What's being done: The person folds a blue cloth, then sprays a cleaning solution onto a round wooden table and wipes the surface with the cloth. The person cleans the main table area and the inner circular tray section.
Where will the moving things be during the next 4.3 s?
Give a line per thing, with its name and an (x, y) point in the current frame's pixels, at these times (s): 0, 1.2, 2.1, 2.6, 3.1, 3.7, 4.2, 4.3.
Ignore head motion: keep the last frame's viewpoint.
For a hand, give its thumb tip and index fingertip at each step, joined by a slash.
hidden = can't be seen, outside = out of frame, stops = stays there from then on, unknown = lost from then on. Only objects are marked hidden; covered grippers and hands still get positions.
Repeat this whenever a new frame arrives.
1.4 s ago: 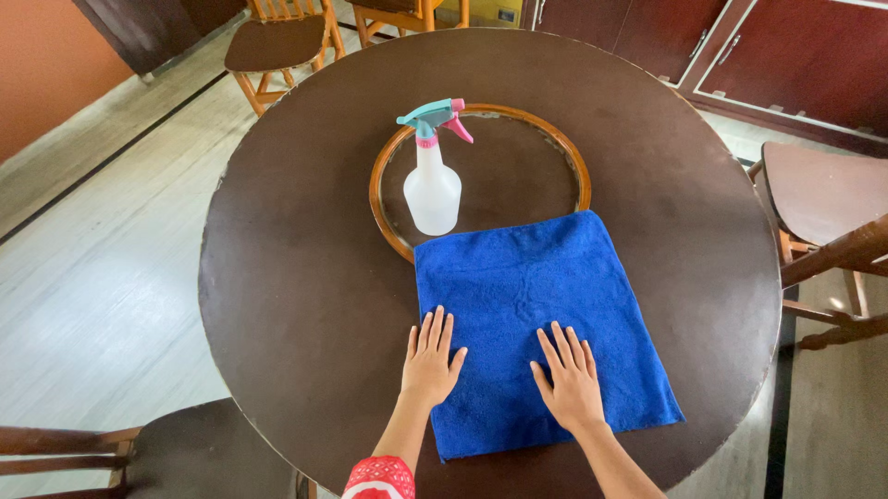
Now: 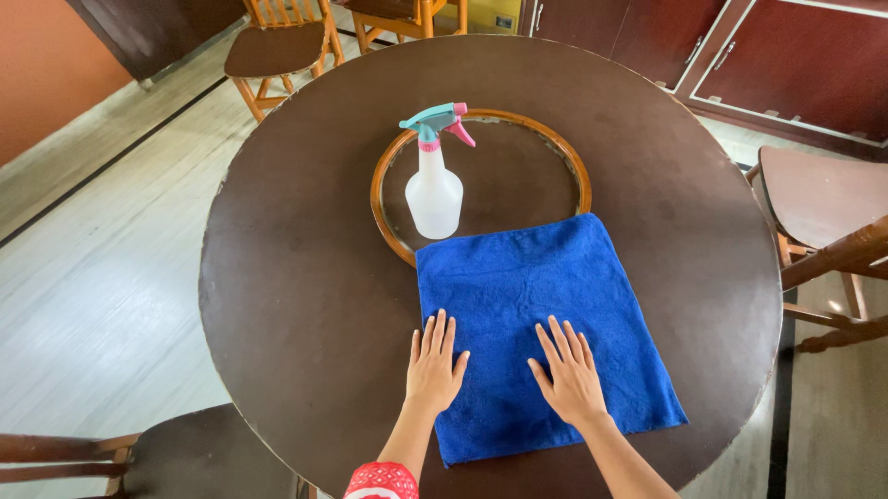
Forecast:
blue cloth: (540, 333) (540, 333) (540, 336) (538, 323) (537, 301) (524, 285) stops
left hand: (466, 352)/(450, 318) (496, 471)/(490, 389) (467, 440)/(469, 431) (441, 401)/(439, 397) (426, 309)/(422, 307) (419, 260)/(424, 249) (422, 273)/(396, 262) (426, 284)/(404, 292)
right hand: (531, 361)/(540, 324) (590, 404)/(589, 359) (653, 429)/(641, 414) (662, 381)/(669, 376) (647, 288)/(650, 277) (611, 243)/(604, 228) (599, 251)/(600, 226) (582, 265)/(582, 237)

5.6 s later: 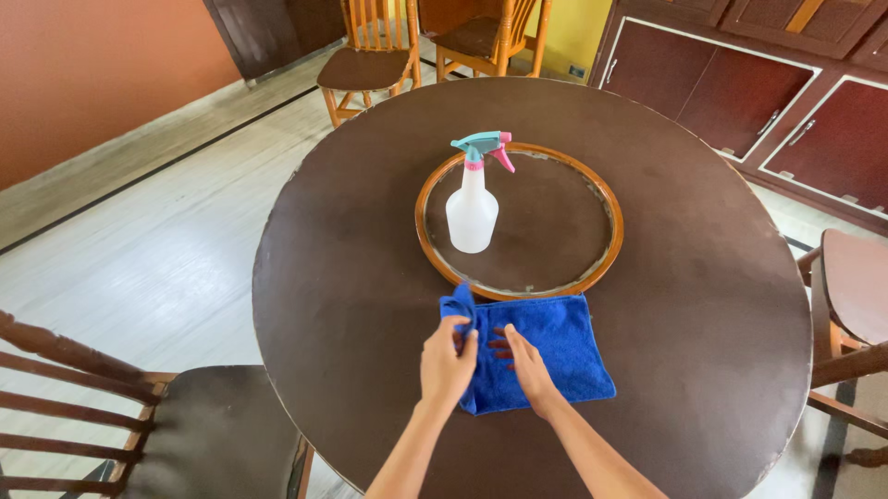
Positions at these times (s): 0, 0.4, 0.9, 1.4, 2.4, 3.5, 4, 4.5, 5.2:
blue cloth: (527, 353) (530, 345) (550, 354) (538, 362) (538, 365) (544, 374) (547, 375) (549, 360) (566, 297)
left hand: (473, 332)/(465, 322) (518, 358)/(519, 337) (532, 393)/(524, 354) (506, 381)/(488, 349) (528, 377)/(527, 351) (537, 401)/(527, 365) (510, 314)/(483, 286) (492, 179)/(462, 154) (508, 180)/(504, 147)
right hand: (510, 328)/(493, 331) (539, 336)/(541, 331) (592, 333)/(593, 315) (574, 351)/(579, 324) (534, 349)/(522, 367) (559, 368)/(584, 361) (551, 371)/(574, 366) (553, 349)/(560, 348) (574, 283)/(577, 276)

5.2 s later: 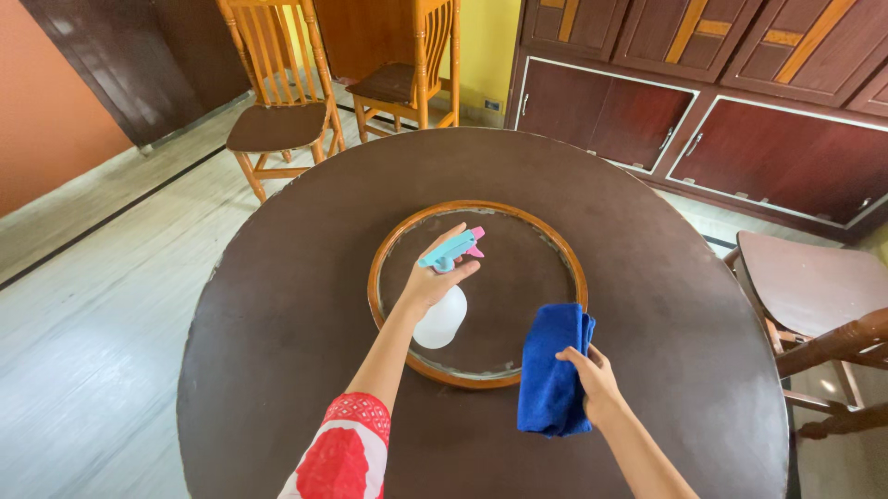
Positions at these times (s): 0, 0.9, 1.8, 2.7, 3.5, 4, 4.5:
blue cloth: (555, 370) (624, 424) (657, 441) (631, 456) (586, 464) (562, 451) (486, 470)
white spray bottle with teal and pink trigger: (441, 294) (430, 408) outside outside (398, 485) (400, 470) (403, 470)
left hand: (477, 266)/(466, 228) (489, 369)/(498, 341) outside/(479, 474) (443, 472)/(455, 451) (441, 432)/(452, 417) (441, 423)/(449, 409) (445, 425)/(454, 404)
right hand: (561, 355)/(560, 343) (631, 409)/(629, 393) (648, 428)/(653, 406) (611, 440)/(634, 425) (558, 454)/(569, 412) (524, 439)/(541, 401) (446, 468)/(462, 423)

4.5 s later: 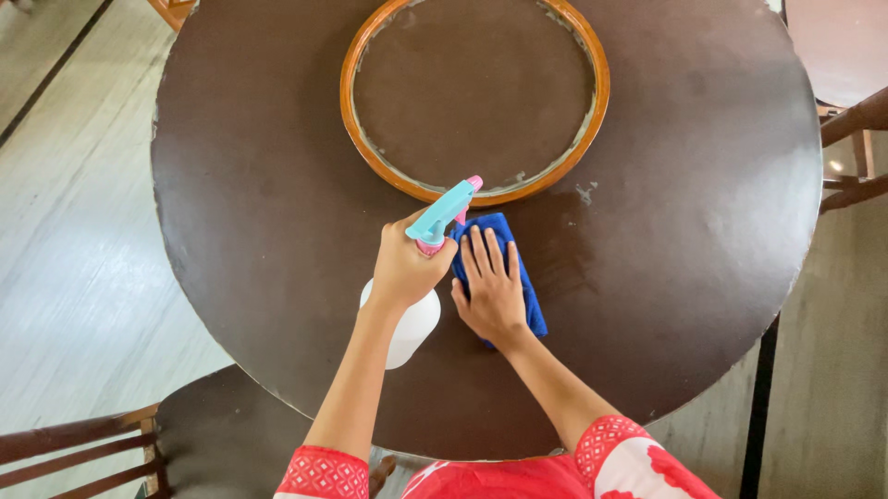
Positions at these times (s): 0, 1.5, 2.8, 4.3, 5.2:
blue cloth: (497, 277) (580, 293) (583, 321) (521, 382) (641, 342)
white spray bottle with teal and pink trigger: (409, 288) (406, 290) (406, 293) (408, 305) (394, 386)
left hand: (447, 238)/(453, 215) (439, 242)/(443, 233) (440, 244)/(433, 249) (444, 252)/(446, 241) (476, 350)/(495, 331)
right hand: (456, 283)/(466, 239) (545, 287)/(563, 246) (548, 318)/(560, 273) (487, 390)/(488, 341) (605, 334)/(626, 292)

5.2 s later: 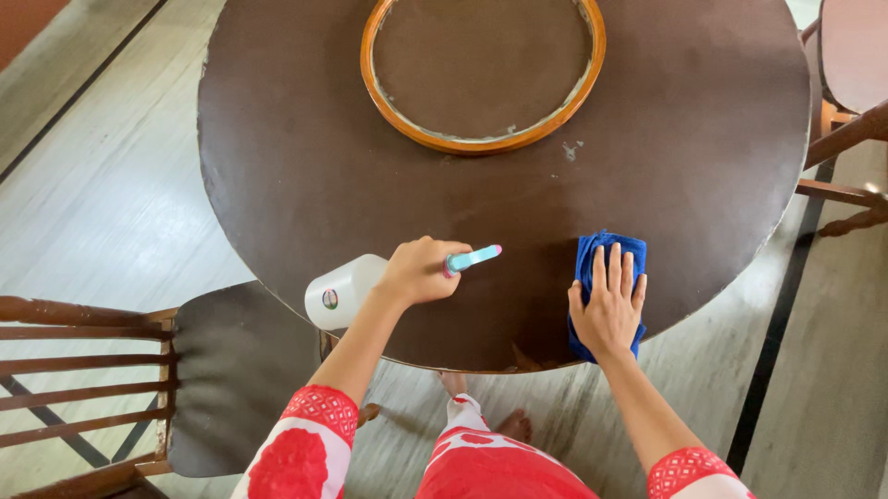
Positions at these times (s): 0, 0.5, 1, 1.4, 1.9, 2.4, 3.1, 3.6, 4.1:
blue cloth: (608, 295) (617, 294) (559, 277) (527, 298) (521, 330) (517, 256) (521, 189) (525, 232) (529, 321)
white spray bottle with teal and pink trigger: (377, 284) (358, 324) (358, 329) (356, 326) (357, 328) (356, 325) (347, 266) (361, 274) (379, 298)
left hand: (451, 267)/(472, 255) (431, 301)/(448, 282) (424, 301)/(440, 279) (422, 294)/(438, 272) (420, 289)/(432, 268) (414, 288)/(425, 263) (397, 240)/(407, 214) (417, 244)/(430, 220) (432, 260)/(445, 234)
right hand: (577, 284)/(601, 249) (585, 283)/(609, 248) (528, 268)/(541, 233) (502, 323)/(481, 283) (510, 365)/(472, 336) (509, 281)/(470, 256) (497, 220)/(491, 175) (497, 264)/(489, 220) (504, 353)/(493, 306)

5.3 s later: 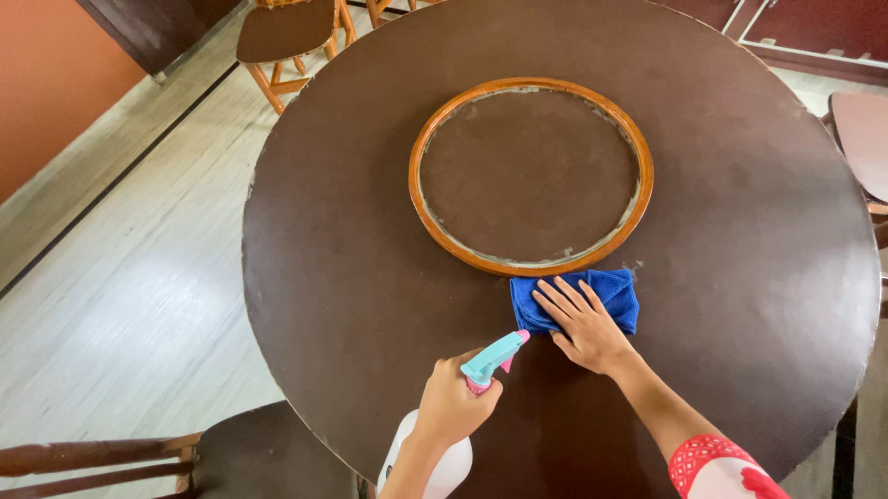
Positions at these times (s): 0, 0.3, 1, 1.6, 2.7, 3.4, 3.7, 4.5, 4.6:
blue cloth: (574, 302) (597, 326) (744, 371) (675, 357) (639, 325) (693, 435) (709, 468) (650, 364) (642, 348)
white spray bottle with teal and pink trigger: (443, 427) (451, 438) (504, 468) (514, 454) (504, 423) (529, 463) (527, 462) (518, 428) (515, 410)
left hand: (494, 379)/(502, 363) (517, 374)/(513, 367) (573, 386)/(561, 383) (580, 375)/(570, 365) (568, 354)/(567, 339) (593, 388)/(592, 367) (591, 390)/(592, 368) (580, 355)/(576, 348) (577, 340)/(574, 331)
right hand: (554, 335)/(536, 290) (574, 364)/(558, 316) (699, 392)/(697, 343) (653, 397)/(630, 348) (624, 369)/(598, 324) (683, 488)/(650, 437) outside/(664, 470) (626, 399)/(605, 357) (617, 379)/(598, 338)

